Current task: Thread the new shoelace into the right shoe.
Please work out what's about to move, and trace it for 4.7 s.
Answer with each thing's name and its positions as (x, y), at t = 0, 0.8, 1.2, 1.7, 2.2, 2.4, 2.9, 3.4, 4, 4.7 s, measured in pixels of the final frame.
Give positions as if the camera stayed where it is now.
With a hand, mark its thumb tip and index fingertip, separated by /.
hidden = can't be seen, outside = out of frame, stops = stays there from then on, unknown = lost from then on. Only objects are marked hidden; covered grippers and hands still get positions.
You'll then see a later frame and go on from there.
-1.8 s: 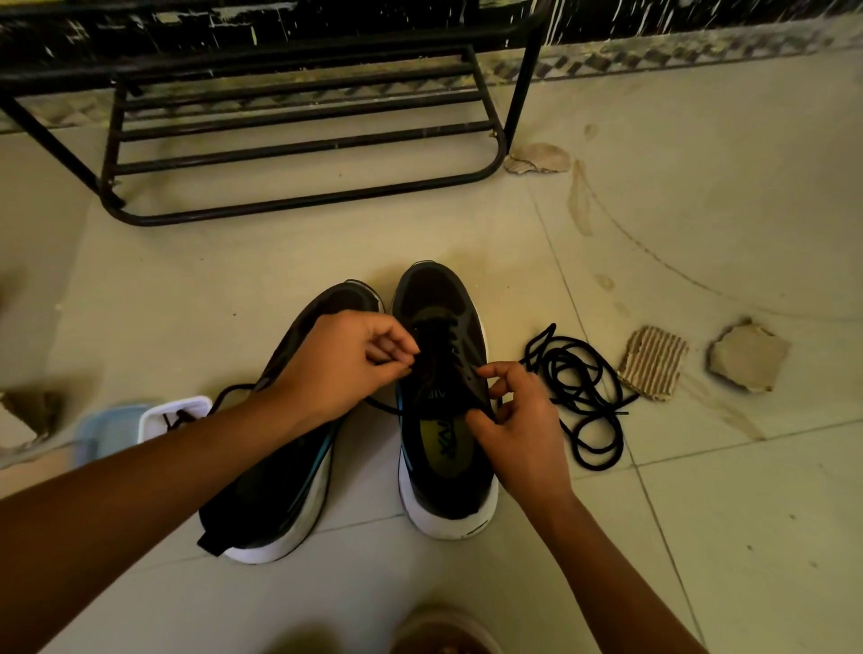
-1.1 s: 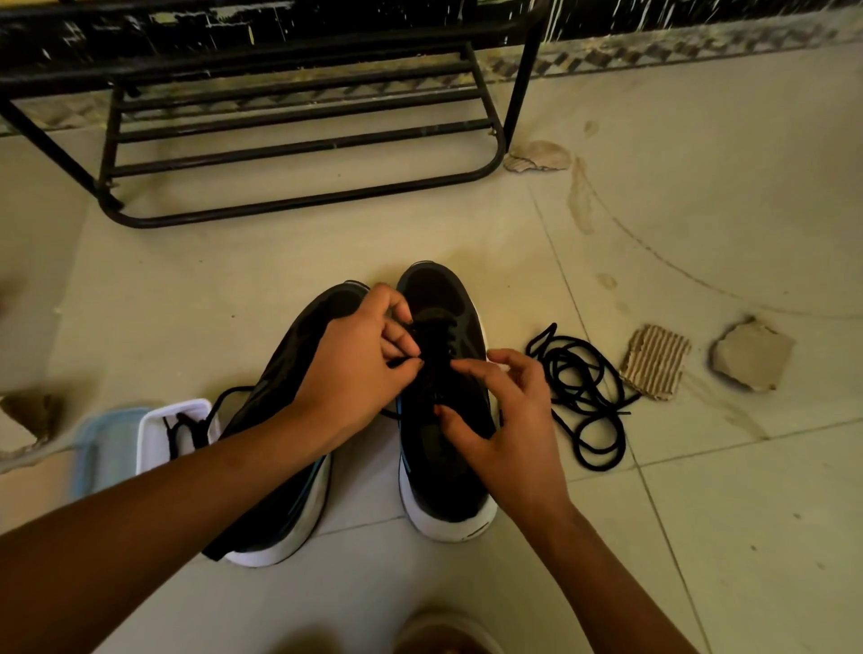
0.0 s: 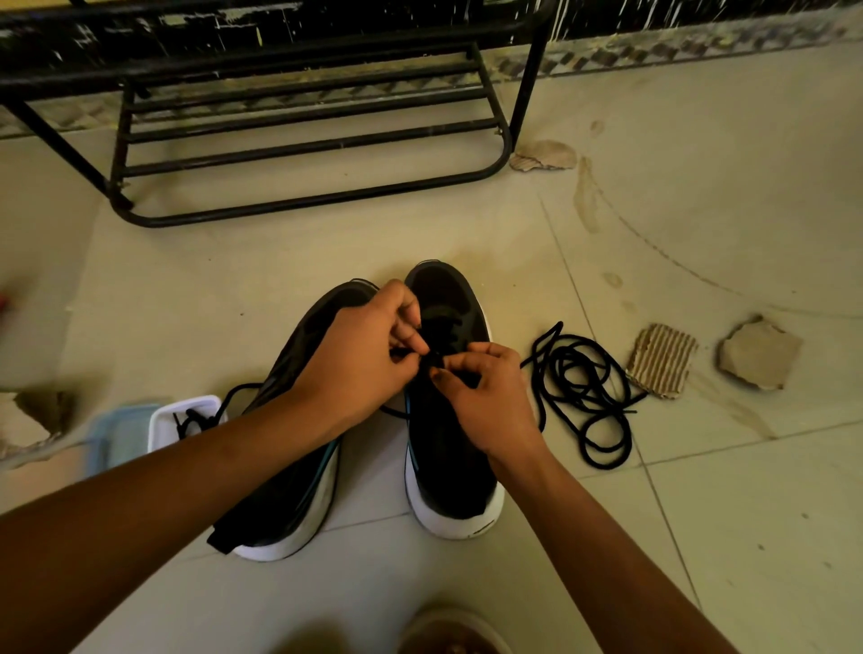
black sneaker with white sole: (442, 399) (442, 399) (444, 398) (447, 397) (447, 397) (458, 401) (456, 400) (461, 401) (458, 382) (455, 381)
black shoelace: (434, 359) (437, 364) (439, 364) (447, 363) (500, 368) (513, 381) (465, 381) (459, 387) (447, 381) (447, 378)
left hand: (417, 351)/(422, 327) (418, 363)/(429, 333) (428, 355)/(438, 325) (440, 375)/(415, 376) (423, 380)/(389, 407) (436, 383)/(403, 411) (440, 378)/(441, 339) (413, 385)/(443, 396) (413, 381)/(448, 382) (436, 382)/(449, 382)
right hand: (428, 367)/(428, 364) (428, 376)/(428, 360) (439, 373)/(429, 360) (456, 369)/(450, 367) (755, 379)/(719, 388) (755, 372)/(779, 382) (471, 384)/(471, 381) (442, 412)/(452, 432) (443, 407)/(445, 430) (449, 403)/(424, 416)

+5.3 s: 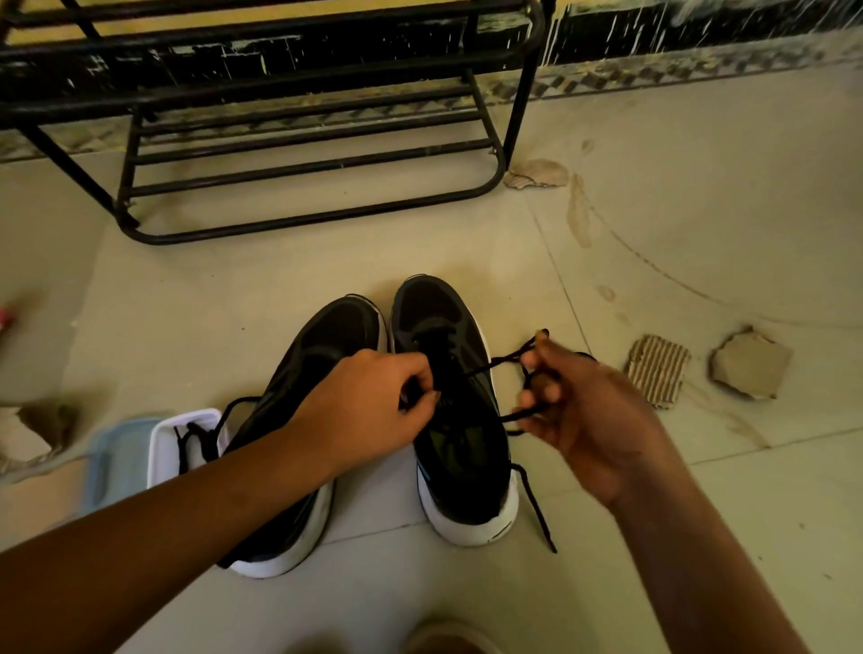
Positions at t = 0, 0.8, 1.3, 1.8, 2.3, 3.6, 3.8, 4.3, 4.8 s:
black sneaker with white sole: (454, 407) (461, 406) (462, 405) (462, 404) (457, 404) (444, 384) stops
black shoelace: (483, 367) (520, 325) (531, 312) (501, 343) (467, 315) (416, 343) (417, 361) (428, 362) (438, 361)
left hand: (436, 392)/(433, 397) (457, 380)/(450, 344) (465, 351)/(456, 343) (458, 372)/(459, 364) (440, 346)/(435, 328) (414, 323)/(423, 320) (409, 364)/(417, 366) (416, 366)/(431, 363) (421, 356)/(437, 344)
right hand: (533, 337)/(520, 360) (649, 262)/(626, 243) (709, 230)/(655, 226) (619, 282)/(579, 264) (523, 315)/(520, 293) (417, 394)/(424, 394) (411, 382)/(420, 407) (422, 388)/(425, 386) (422, 387)/(427, 384)

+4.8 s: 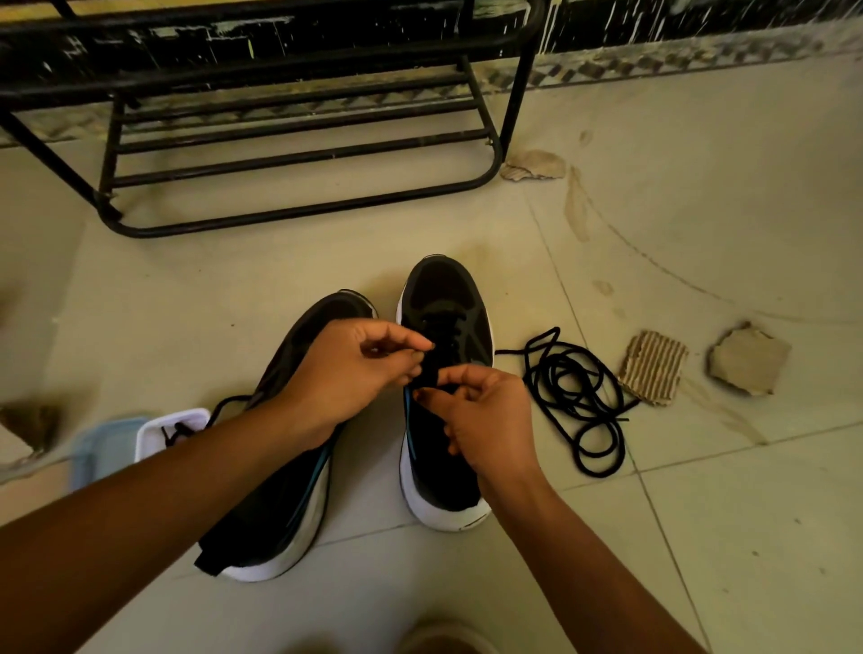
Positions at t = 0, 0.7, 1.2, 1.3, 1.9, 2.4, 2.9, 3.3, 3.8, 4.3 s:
black shoelace: (434, 359) (425, 360) (423, 365) (422, 365) (422, 371) (425, 374) (437, 368) (437, 365) (432, 352) (433, 358)
left hand: (416, 354)/(433, 342) (410, 366)/(424, 359) (403, 374)/(418, 367) (402, 376)/(416, 371) (403, 381)/(417, 375) (411, 371)/(421, 366) (424, 368)/(434, 364) (423, 363)/(428, 353) (409, 350)/(417, 352) (414, 355)/(421, 346)
right hand: (417, 386)/(422, 383) (413, 394)/(419, 389) (410, 392)/(416, 389) (409, 392)/(416, 389) (410, 391)/(415, 391) (413, 389)/(416, 390) (447, 380)/(428, 374) (448, 375)/(433, 380) (450, 387)/(427, 373) (438, 374)/(433, 382)

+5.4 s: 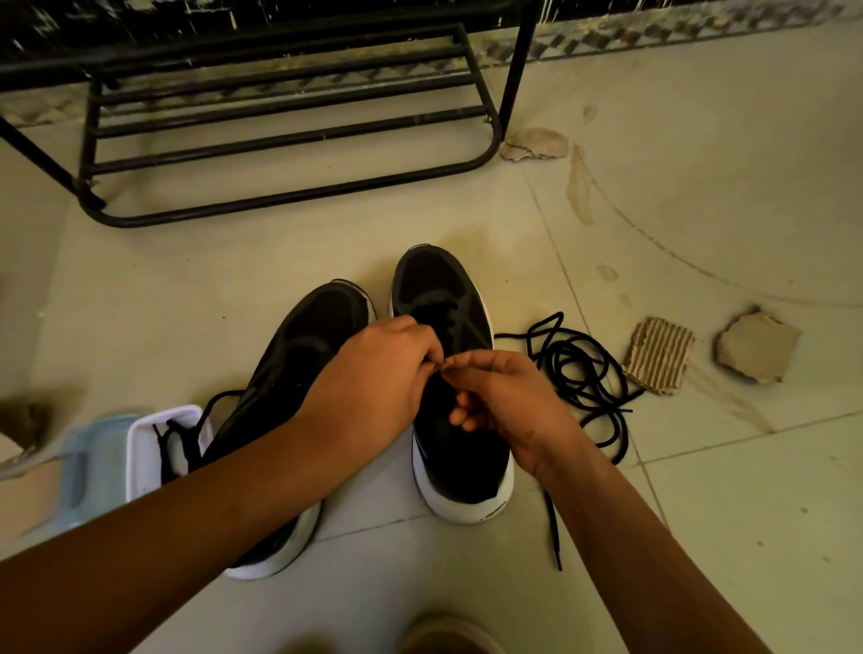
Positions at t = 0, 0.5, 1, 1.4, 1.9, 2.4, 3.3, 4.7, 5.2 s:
black sneaker with white sole: (441, 384) (442, 388) (435, 391) (443, 388) (462, 391) (467, 391) (460, 387) (479, 398) (483, 401)
black shoelace: (444, 359) (442, 364) (436, 369) (439, 369) (477, 379) (478, 338) (468, 382) (511, 355) (517, 294)
left hand: (438, 350)/(443, 347) (431, 358)/(440, 356) (429, 359)/(436, 358) (441, 391)/(423, 396) (439, 410)/(428, 450) (439, 410)/(427, 451) (447, 405)/(449, 447) (476, 400)/(449, 398) (484, 290)/(498, 295)
right hand: (441, 369)/(430, 371) (445, 370)/(437, 372) (436, 381)/(427, 378) (444, 385)/(437, 391) (550, 401)/(560, 421) (570, 394)/(567, 370) (470, 404)/(489, 409) (573, 296)/(561, 335) (590, 329)/(590, 336)

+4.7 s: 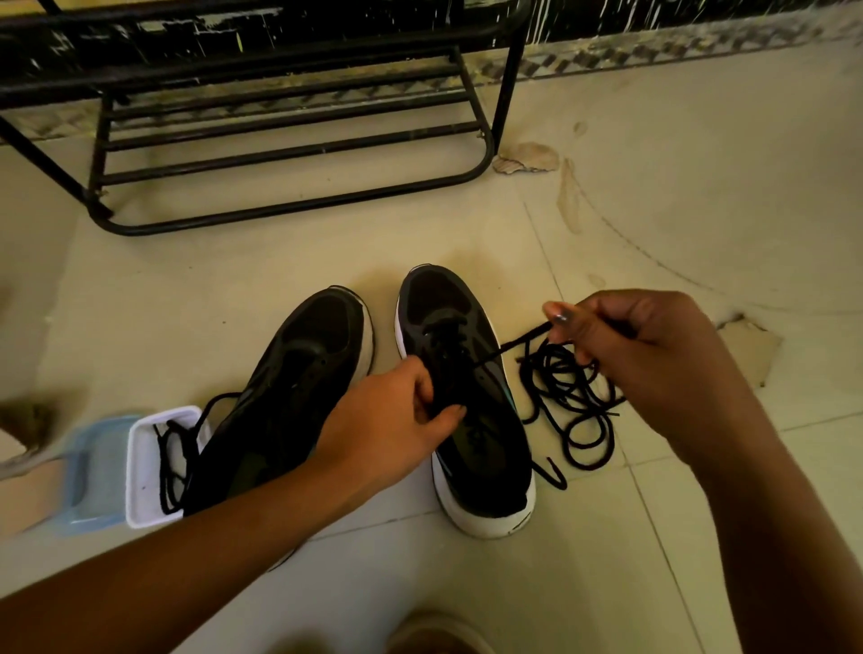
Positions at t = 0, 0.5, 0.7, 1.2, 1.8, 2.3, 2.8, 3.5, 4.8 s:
black shoelace: (494, 355) (502, 299) (491, 297) (488, 287) (494, 331) (486, 359) (488, 360) (482, 369) (455, 427)
left hand: (465, 401)/(439, 399) (471, 295)/(484, 300) (447, 280)/(462, 288) (428, 302)/(427, 277) (474, 401)/(468, 384) (474, 380)/(472, 364) (475, 380)/(472, 365) (475, 378)/(472, 364) (476, 509)/(479, 526)
right hand: (550, 298)/(542, 336) (572, 332)/(572, 339) (570, 357)/(565, 355) (536, 362)/(528, 378) (493, 373)/(493, 356) (484, 372)/(483, 366) (495, 365)/(491, 344) (486, 371)/(511, 351) (491, 405)/(507, 381)

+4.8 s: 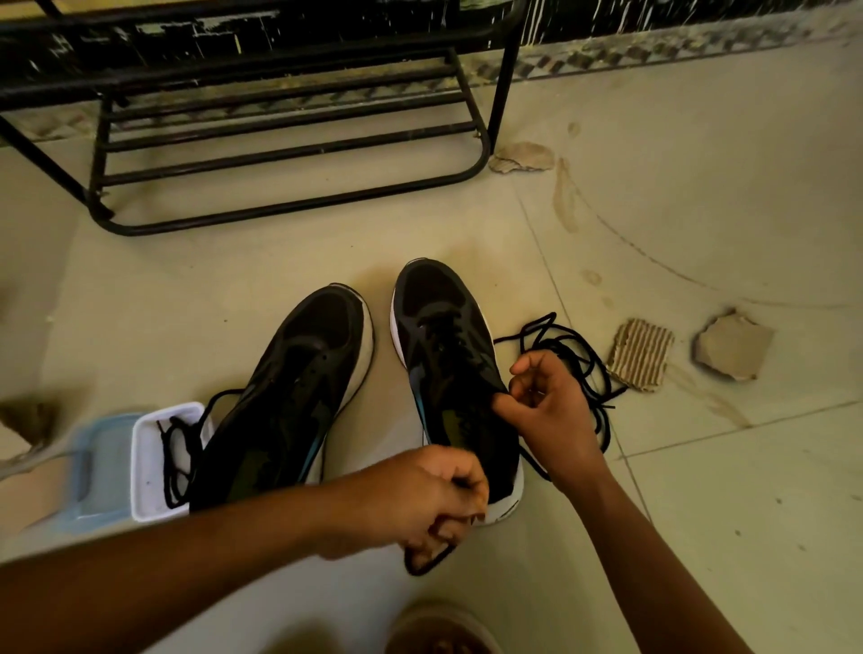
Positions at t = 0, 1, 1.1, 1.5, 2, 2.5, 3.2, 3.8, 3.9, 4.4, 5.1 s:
black sneaker with white sole: (457, 391) (445, 379) (446, 378) (458, 383) (459, 382) (459, 382) (459, 382) (459, 382) (459, 382) (459, 382) (434, 370)
black shoelace: (454, 418) (441, 372) (442, 371) (473, 369) (491, 356) (491, 314) (455, 326) (475, 316) (469, 323) (472, 319) (440, 348)
left hand: (475, 497)/(478, 512) (412, 377)/(409, 384) (434, 378)/(440, 367) (445, 403)/(443, 362) (460, 354)/(459, 347) (494, 326)/(505, 315) (448, 317)/(437, 299) (473, 287)/(482, 326) (468, 289)/(477, 322) (475, 334)/(473, 297) (353, 290)/(355, 281)
right hand: (489, 398)/(505, 374) (432, 384)/(459, 397) (436, 386)/(447, 394) (479, 359)/(469, 391) (532, 312)/(517, 340) (549, 212)/(535, 208) (464, 322)/(461, 327) (482, 321)/(480, 309) (487, 310)/(489, 301) (476, 325)/(486, 315) (512, 369)/(541, 346)

